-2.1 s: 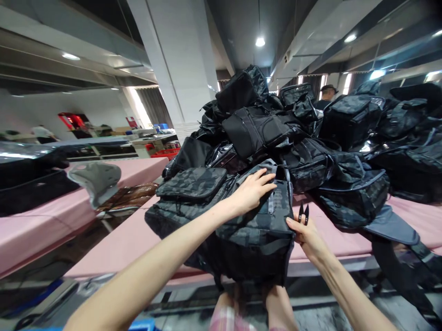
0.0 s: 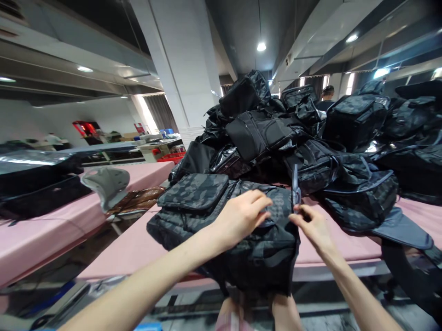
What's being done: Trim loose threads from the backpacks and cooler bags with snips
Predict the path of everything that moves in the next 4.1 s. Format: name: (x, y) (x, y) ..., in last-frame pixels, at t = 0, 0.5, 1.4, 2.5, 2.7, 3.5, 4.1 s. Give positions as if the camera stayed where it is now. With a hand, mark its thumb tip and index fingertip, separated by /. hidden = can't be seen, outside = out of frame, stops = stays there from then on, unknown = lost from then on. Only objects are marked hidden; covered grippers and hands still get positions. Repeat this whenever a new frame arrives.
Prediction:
camouflage backpack with gray lining: (227, 232) (229, 234) (228, 234) (228, 234) (229, 236) (229, 256) (222, 268)
black thread snips: (303, 213) (300, 245) (274, 185) (307, 196) (307, 218) (307, 207) (260, 232)
left hand: (268, 216)/(272, 206) (262, 187)/(266, 187) (265, 191)/(268, 191) (262, 227)/(263, 228) (265, 229)/(266, 228) (268, 267)/(272, 258) (280, 290)/(279, 282)
right hand: (291, 213)/(295, 211) (287, 241)/(300, 253) (277, 193)/(278, 194) (298, 199)/(297, 195) (297, 212)/(299, 210) (294, 209)/(301, 212) (262, 225)/(255, 218)

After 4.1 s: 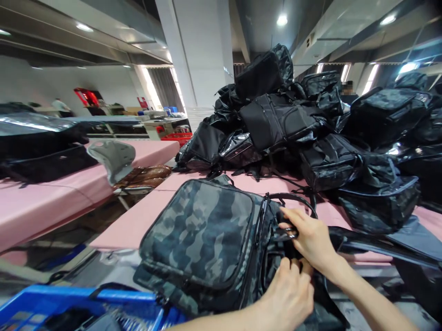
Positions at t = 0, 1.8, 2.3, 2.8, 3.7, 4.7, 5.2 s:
camouflage backpack with gray lining: (245, 262) (251, 231) (293, 188) (247, 204) (252, 226) (243, 225) (239, 225)
black thread snips: (290, 231) hidden hidden (228, 187) (317, 215) (349, 218) (367, 220)
left hand: (306, 291)/(304, 282) (298, 230)/(308, 232) (219, 125)/(216, 119) unknown
right hand: (292, 223)/(283, 214) (320, 236)/(311, 228) (312, 119)/(309, 121) (223, 191)/(219, 187) (305, 215)/(303, 212) unknown

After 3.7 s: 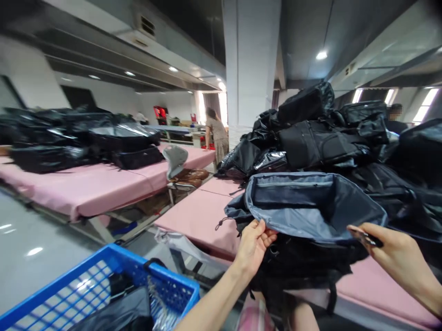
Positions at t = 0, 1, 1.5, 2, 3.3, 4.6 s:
camouflage backpack with gray lining: (304, 234) (298, 232) (295, 230) (281, 236) (294, 252) (294, 245)
black thread snips: (368, 239) (404, 249) (426, 255) (359, 193) (358, 205) (300, 193)

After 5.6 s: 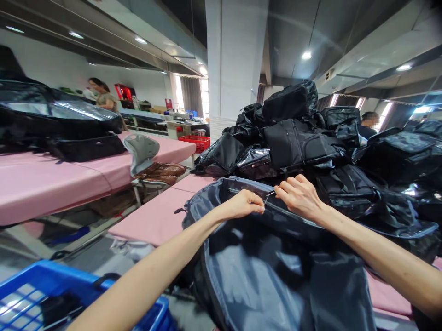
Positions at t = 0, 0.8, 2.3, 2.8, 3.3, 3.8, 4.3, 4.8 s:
black thread snips: (273, 193) (284, 193) (283, 194) (281, 193) (295, 192) (289, 197) (289, 196) (282, 194)
left hand: (262, 211)/(262, 216) (273, 200)/(270, 200) (268, 189)/(265, 191) (267, 189)/(265, 193) (276, 203)/(274, 193) (279, 200)/(277, 203) (272, 207)/(266, 207) (273, 200)/(274, 202)
right hand: (279, 191)/(280, 193) (280, 198)/(281, 201) (292, 194)/(290, 194) (285, 194)/(285, 191) (297, 192)/(297, 191) (296, 198)/(298, 197) (296, 197)/(299, 198) (290, 195)/(292, 195)

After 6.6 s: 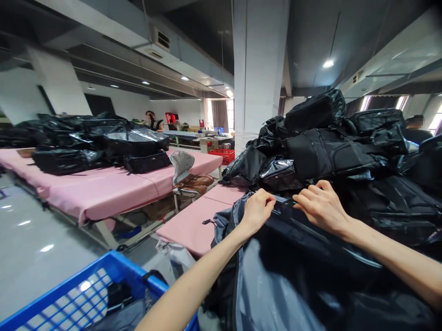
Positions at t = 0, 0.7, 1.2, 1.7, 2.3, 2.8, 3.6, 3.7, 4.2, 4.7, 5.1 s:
camouflage backpack with gray lining: (311, 268) (306, 269) (301, 270) (302, 276) (301, 278) (305, 282) (314, 295) stops
black thread snips: (291, 201) (291, 200) (293, 207) (290, 220) (282, 221) (309, 211) (339, 281) (340, 283) (328, 252) (339, 242) (337, 243)
left hand: (271, 201)/(275, 203) (271, 201)/(273, 202) (271, 207)/(273, 209) (271, 217)/(271, 222) (269, 215)/(270, 220) (271, 218)/(271, 222) (284, 240)/(291, 241) (290, 240)/(296, 241) (314, 242)/(309, 247) (311, 236)/(312, 239) (302, 236)/(309, 238)
right hand: (297, 202)/(298, 202) (296, 200)/(296, 202) (296, 210)/(294, 213) (293, 219)/(291, 221) (287, 218)/(286, 224) (303, 221)/(299, 214) (342, 271)/(334, 270) (342, 271)/(336, 272) (338, 262)/(337, 269) (341, 244)/(338, 240) (336, 243)/(334, 242)

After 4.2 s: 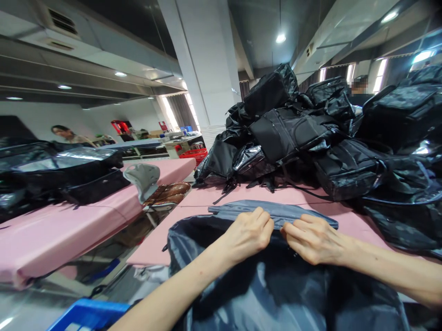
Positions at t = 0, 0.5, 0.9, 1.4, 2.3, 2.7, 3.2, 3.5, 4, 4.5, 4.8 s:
camouflage backpack with gray lining: (273, 274) (272, 272) (272, 273) (270, 277) (266, 276) (232, 241) (235, 235) (244, 225) (257, 235) stops
black thread snips: (282, 230) (292, 217) (291, 218) (273, 221) (304, 196) (350, 172) (265, 211) (287, 198) (323, 188) (262, 199) (253, 202)
left hand: (267, 225)/(265, 231) (264, 220)/(267, 222) (255, 223)/(262, 223) (243, 211)/(248, 220) (260, 225)/(257, 217) (224, 177)/(216, 181) (209, 191)/(208, 195) (208, 187)/(208, 185) (237, 200)/(240, 204) (235, 201)/(235, 207) (235, 201)/(236, 207)
right hand: (289, 237)/(291, 242) (293, 219)/(292, 215) (289, 218)/(289, 217) (275, 218)/(277, 219) (298, 198)/(296, 194) (352, 175)/(349, 171) (271, 205)/(259, 195) (289, 197)/(280, 196) (315, 191)/(314, 180) (268, 197)/(266, 195) (260, 201)/(258, 198)

